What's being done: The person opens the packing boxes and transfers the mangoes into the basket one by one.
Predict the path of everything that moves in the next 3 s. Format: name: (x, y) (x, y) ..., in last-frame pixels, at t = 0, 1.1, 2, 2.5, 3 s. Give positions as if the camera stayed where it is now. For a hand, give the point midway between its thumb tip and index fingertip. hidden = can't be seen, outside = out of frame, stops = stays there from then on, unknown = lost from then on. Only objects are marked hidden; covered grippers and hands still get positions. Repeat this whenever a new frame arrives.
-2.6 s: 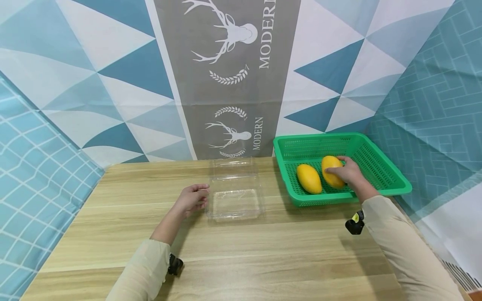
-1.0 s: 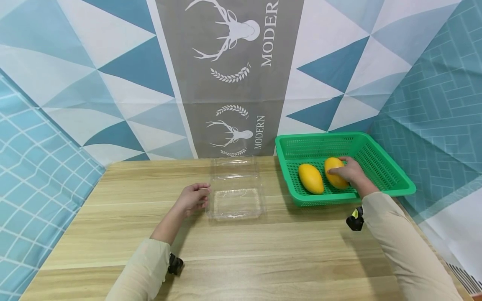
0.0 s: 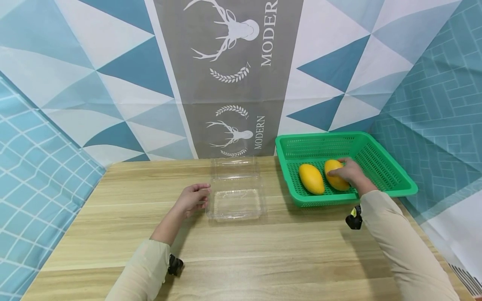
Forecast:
right hand: (332, 167) (333, 169) (338, 168) (341, 170) (343, 167)

